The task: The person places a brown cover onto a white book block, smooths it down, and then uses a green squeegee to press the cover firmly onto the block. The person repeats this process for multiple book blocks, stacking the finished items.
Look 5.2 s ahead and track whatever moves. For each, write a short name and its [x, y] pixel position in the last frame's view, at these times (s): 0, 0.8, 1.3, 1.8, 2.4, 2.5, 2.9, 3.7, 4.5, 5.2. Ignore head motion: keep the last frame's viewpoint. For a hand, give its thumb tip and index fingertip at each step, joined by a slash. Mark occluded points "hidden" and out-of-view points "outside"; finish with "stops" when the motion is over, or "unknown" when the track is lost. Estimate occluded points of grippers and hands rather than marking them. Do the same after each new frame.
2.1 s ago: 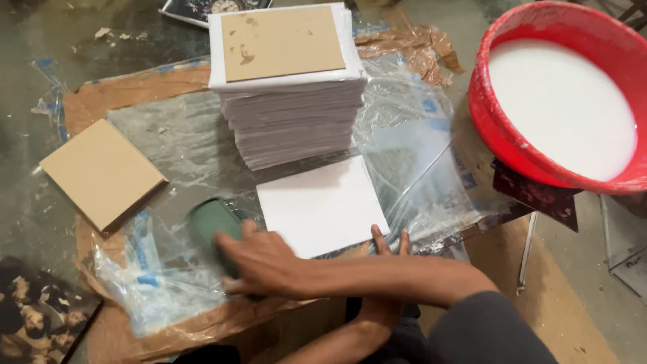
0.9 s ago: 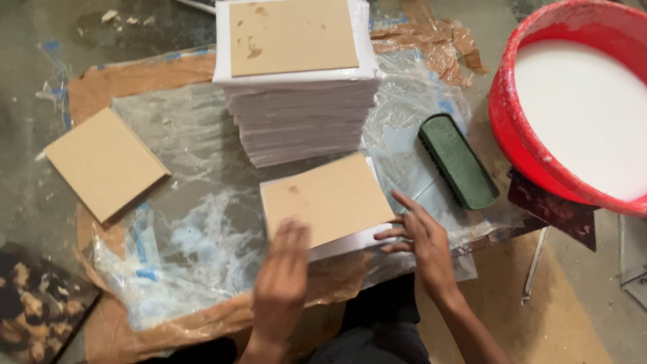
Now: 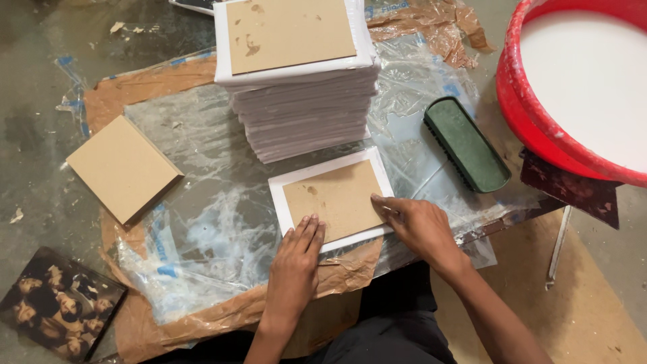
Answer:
left hand: [308, 255]/[321, 225] [290, 200]/[265, 181] [289, 200]/[264, 180] [288, 199]/[265, 182] [288, 199]/[267, 186] [289, 199]/[262, 176] [287, 197]/[265, 181] [286, 197]/[264, 191] [305, 214]/[284, 192] [300, 217]/[265, 183]
right hand: [386, 215]/[377, 197] [329, 229]/[321, 201] [330, 228]/[319, 200] [332, 227]/[321, 200] [329, 229]/[320, 201] [331, 227]/[320, 201] [331, 226]/[322, 200] [332, 227]/[324, 200] [336, 222]/[333, 196] [331, 222]/[327, 196]

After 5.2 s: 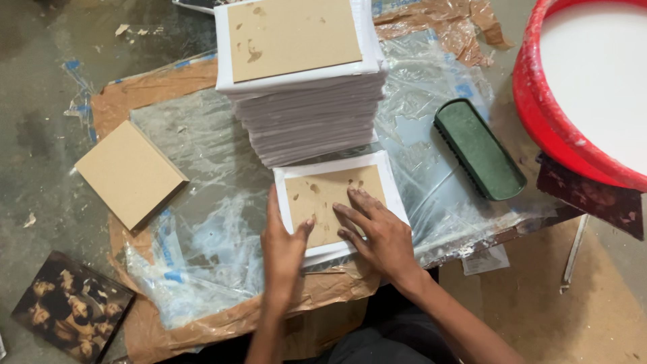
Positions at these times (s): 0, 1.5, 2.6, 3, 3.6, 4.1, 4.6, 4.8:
green brush: [479, 149] [481, 149] [282, 219] [461, 153] [466, 159] stops
brown cardboard cover: [337, 205] [295, 37] stops
brown cardboard cover: [129, 174] [129, 174] [129, 174] [129, 174] [115, 164] [343, 215] stops
white paper sheet: [339, 205] [296, 43] stops
left hand: [309, 225]/[273, 188] [315, 221]/[290, 167] [444, 269]/[452, 241] [209, 220]/[204, 237] [154, 170]/[145, 189] [311, 253]/[323, 226] [320, 269]/[334, 234] [319, 267]/[333, 233]
right hand: [340, 230]/[337, 204] [477, 178]/[492, 144] [270, 249]/[277, 205] [447, 179]/[459, 145] [407, 238]/[401, 211] [413, 214]/[408, 190] [410, 231]/[399, 207] [407, 230]/[398, 207]

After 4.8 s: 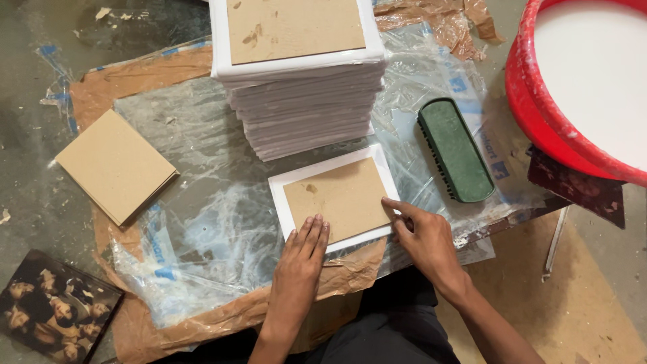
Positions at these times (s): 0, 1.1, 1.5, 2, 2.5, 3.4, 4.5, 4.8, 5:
green brush: [456, 150] [456, 150] [456, 150] [456, 150] [456, 150] [456, 150] [340, 195] [298, 195] [462, 144]
brown cardboard cover: [337, 202] [333, 194] [333, 195] [334, 196] [336, 195] [293, 26] stops
white paper sheet: [335, 202] [335, 202] [333, 197] [335, 197] [336, 196] [295, 32] stops
left hand: [309, 258]/[324, 223] [287, 193]/[266, 179] [266, 180]/[261, 180] [273, 185]/[264, 186] [316, 225]/[283, 183] [269, 101]/[177, 47] [431, 260]/[439, 228] [384, 299]/[372, 259] [184, 205]/[164, 213]
right hand: [397, 219]/[388, 197] [330, 225]/[325, 191] [328, 225]/[323, 191] [328, 224]/[324, 190] [327, 223]/[327, 186] [472, 213]/[473, 184] [318, 215]/[326, 152] [289, 219]/[283, 157] [439, 158]/[454, 125]

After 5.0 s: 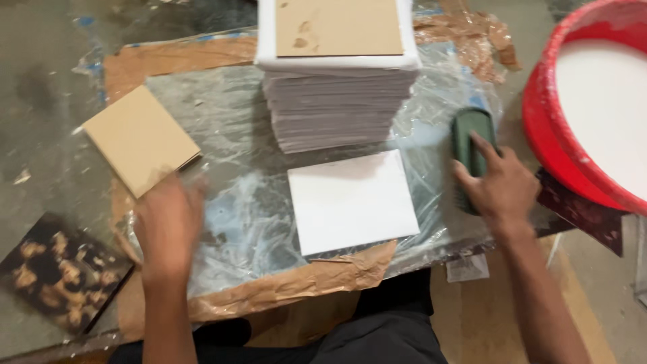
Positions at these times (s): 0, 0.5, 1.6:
brown cardboard cover: [141, 140] [139, 140] [350, 197]
left hand: [201, 191]/[181, 196] [190, 147]/[165, 161] [318, 245]/[330, 217]
right hand: [451, 168]/[469, 138] [422, 204]/[425, 176] [401, 211]/[396, 193]

